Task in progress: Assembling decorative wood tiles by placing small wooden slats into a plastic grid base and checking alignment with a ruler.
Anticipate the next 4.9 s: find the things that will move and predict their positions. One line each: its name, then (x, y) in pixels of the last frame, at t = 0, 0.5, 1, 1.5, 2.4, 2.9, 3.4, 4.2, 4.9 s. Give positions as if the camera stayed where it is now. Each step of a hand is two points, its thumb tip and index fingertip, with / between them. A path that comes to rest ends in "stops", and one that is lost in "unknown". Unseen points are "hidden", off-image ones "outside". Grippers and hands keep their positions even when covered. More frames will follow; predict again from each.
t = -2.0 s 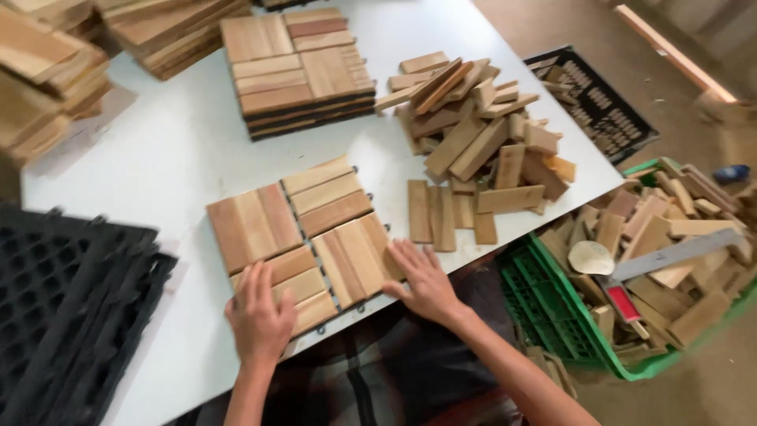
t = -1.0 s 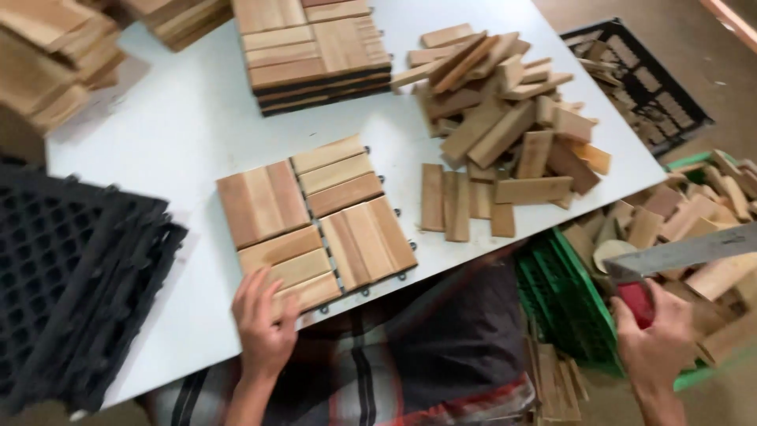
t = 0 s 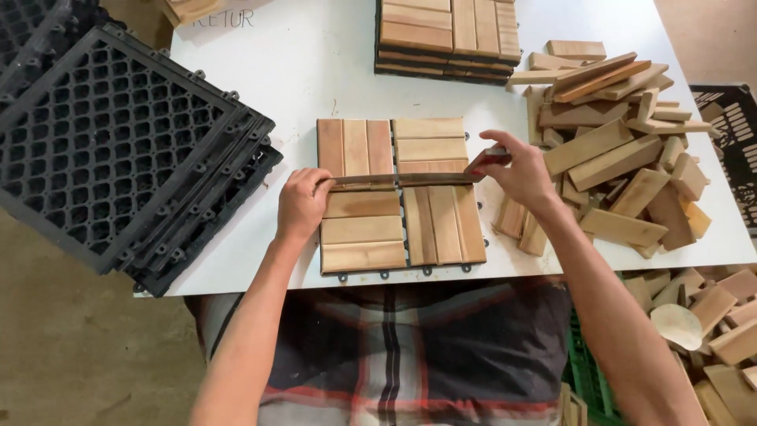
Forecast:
metal try square with red handle: (416, 179) (418, 177) (420, 181) (412, 176) (408, 173) (403, 174) (401, 175) (413, 187) (402, 213)
left hand: (333, 180)/(333, 180) (328, 180)/(326, 175) (327, 176)/(327, 172) (327, 179)/(324, 168) (324, 182)/(326, 182) (324, 183)/(322, 184) (323, 182)/(323, 184) (322, 187)/(322, 186) (392, 116)/(394, 112)
right hand: (480, 171)/(481, 137) (480, 169)/(477, 167) (491, 164)/(481, 171) (470, 174)/(474, 161) (465, 177)/(470, 172) (469, 181)/(471, 176) (470, 182)/(472, 176) (470, 184)/(475, 180) (418, 290)/(443, 276)

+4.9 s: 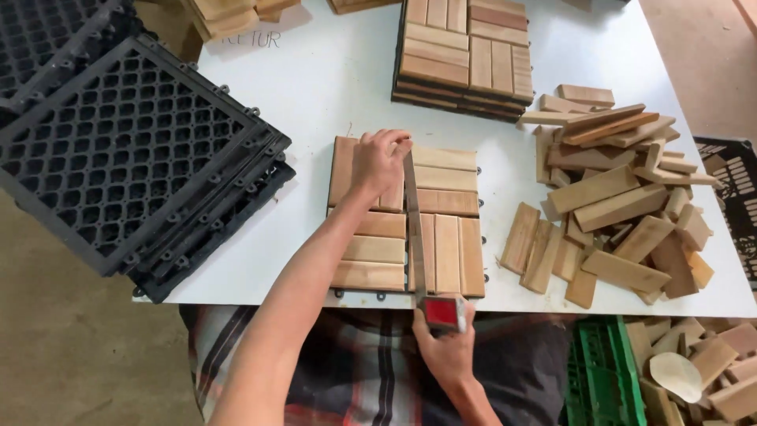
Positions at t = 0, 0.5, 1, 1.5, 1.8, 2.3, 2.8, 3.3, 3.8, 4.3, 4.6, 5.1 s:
metal try square with red handle: (415, 240) (408, 231) (409, 231) (408, 231) (407, 231) (461, 229) (471, 248) (509, 267) (520, 243) (528, 238) stops
wooden slat tile on plastic grid base: (406, 213) (406, 213) (406, 213) (406, 213) (406, 213) (406, 213) (406, 213) (406, 213) (406, 213) (406, 213) (406, 213) (392, 226)
left hand: (408, 145)/(410, 141) (411, 147)/(419, 143) (398, 150)/(411, 142) (397, 152)/(410, 145) (393, 151)/(408, 146) (396, 149)/(407, 140) (450, 216)/(444, 206) (530, 322)/(528, 330) (482, 303)/(486, 302) (512, 323)/(507, 290) (354, 258)/(336, 234) (332, 316)/(314, 299)
right hand: (420, 318)/(446, 306) (392, 296)/(413, 287) (400, 292)/(419, 280) (401, 298)/(416, 278) (398, 301)/(412, 279) (479, 301)/(489, 289) (523, 298)/(518, 294) (538, 348)/(535, 342) (553, 303)/(553, 311) (572, 311)/(572, 313) (494, 319)/(510, 301) (465, 300)/(490, 265)

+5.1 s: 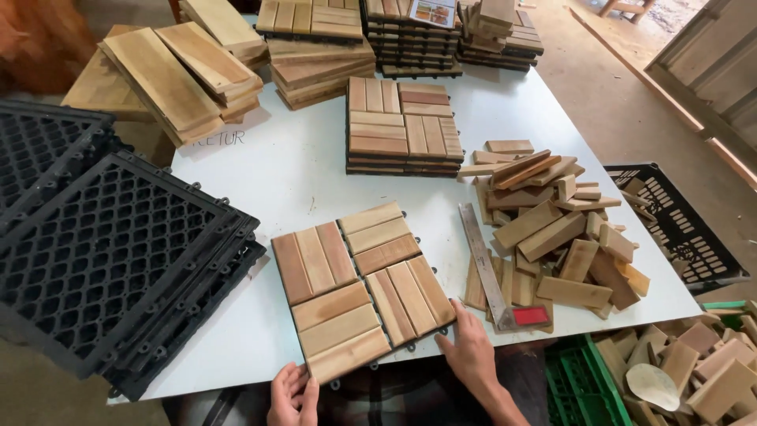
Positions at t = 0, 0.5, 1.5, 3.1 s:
wooden slat tile on plastic grid base: (361, 279) (358, 280) (360, 274) (377, 286)
left hand: (312, 377)/(294, 363) (303, 369)/(296, 358) (271, 292)/(259, 284) (284, 298)/(306, 315)
right hand: (437, 338)/(454, 300) (432, 339)/(454, 300) (370, 390)/(415, 327) (474, 296)/(454, 302)

